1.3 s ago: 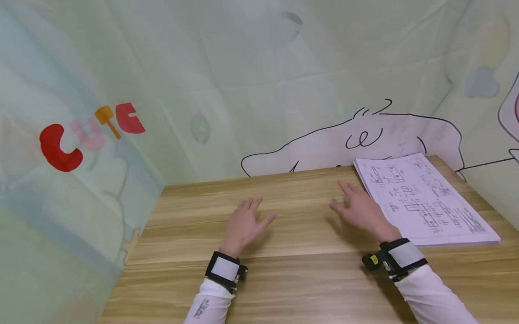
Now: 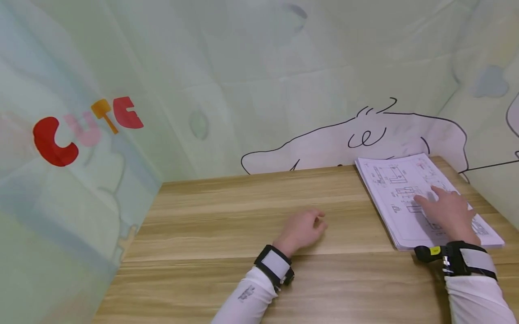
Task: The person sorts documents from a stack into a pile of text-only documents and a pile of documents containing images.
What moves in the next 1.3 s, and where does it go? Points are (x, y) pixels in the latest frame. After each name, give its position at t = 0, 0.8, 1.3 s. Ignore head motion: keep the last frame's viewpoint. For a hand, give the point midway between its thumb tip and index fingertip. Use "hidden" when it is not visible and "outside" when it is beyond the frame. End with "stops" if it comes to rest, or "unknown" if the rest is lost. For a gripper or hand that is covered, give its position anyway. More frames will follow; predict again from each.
left hand: (331, 218) (362, 217) (385, 218)
right hand: (429, 192) (438, 200) (437, 199)

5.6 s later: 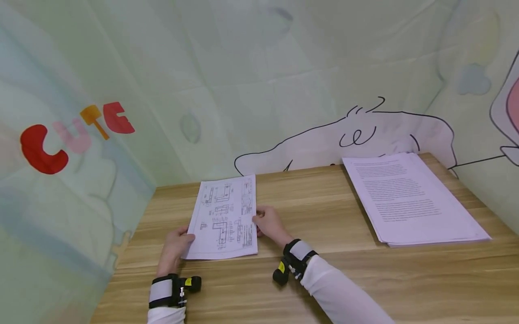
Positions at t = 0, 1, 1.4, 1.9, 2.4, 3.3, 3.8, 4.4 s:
text-only sheet: (409, 196) (409, 196) (409, 196) (409, 196) (409, 196) (407, 196) (387, 197) (367, 199)
left hand: (197, 231) (208, 210) (230, 202) (260, 201) (286, 201) (318, 212) (344, 216) (354, 208)
right hand: (258, 213) (275, 204) (308, 189) (359, 177) (396, 178) (421, 191) (418, 192) (404, 192)

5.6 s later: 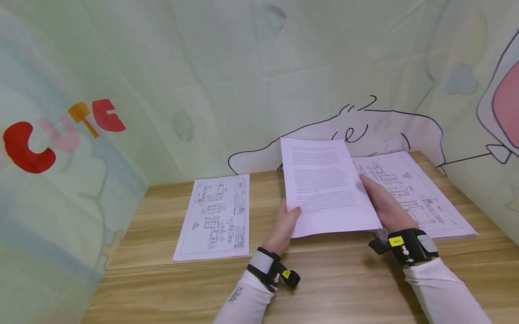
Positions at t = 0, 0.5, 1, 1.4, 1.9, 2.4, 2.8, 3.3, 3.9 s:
text-only sheet: (325, 186) (308, 190) (304, 198) (304, 205) stops
left hand: (304, 201) (289, 208) (283, 216) (279, 217) (275, 216) (270, 209) (275, 205) (287, 202) (333, 206)
right hand: (361, 176) (340, 189) (335, 195) (336, 199) (338, 195) (344, 185) (367, 177) (411, 182) (416, 189)

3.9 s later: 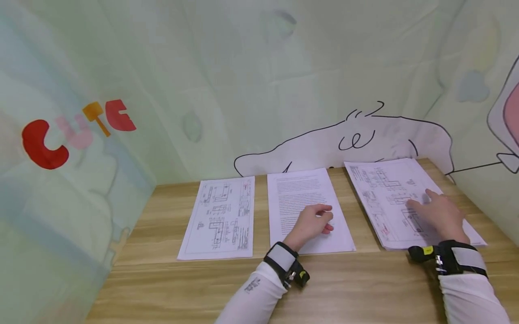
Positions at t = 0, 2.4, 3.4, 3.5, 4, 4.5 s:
technical drawing sheet with red stamp: (405, 200) (337, 182) (278, 197) (271, 196) (241, 200) (228, 212)
left hand: (337, 210) (312, 205) (257, 196) (250, 195) (224, 203) (207, 211)
right hand: (423, 196) (365, 178) (304, 192) (297, 192) (272, 200) (263, 208)

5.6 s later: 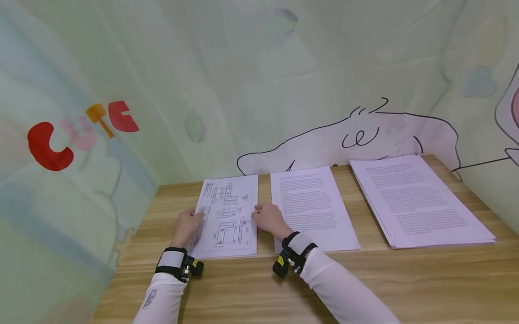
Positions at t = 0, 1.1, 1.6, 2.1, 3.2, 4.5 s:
text-only sheet: (414, 199) (414, 199) (414, 199) (414, 199) (412, 198) (395, 198)
left hand: (204, 211) (268, 195) (290, 196) (313, 200) (363, 218) (385, 217)
right hand: (259, 210) (306, 190) (344, 193) (388, 186) (433, 194) (422, 198)

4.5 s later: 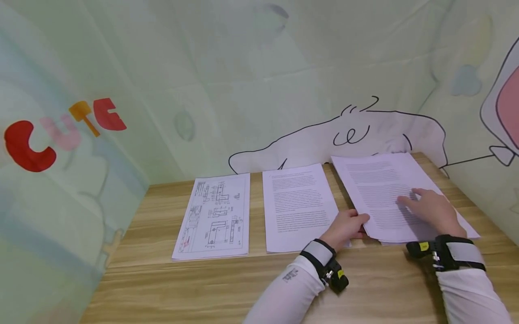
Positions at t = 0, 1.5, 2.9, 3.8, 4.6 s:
text-only sheet: (384, 196) (373, 197) (388, 198) (358, 198) (315, 192)
technical drawing sheet with red stamp: hidden hidden hidden (410, 195) (396, 198)
left hand: (375, 215) (359, 209) (363, 206) (337, 200) (293, 197)
right hand: (411, 195) (395, 197) (416, 197) (376, 198) (348, 181)

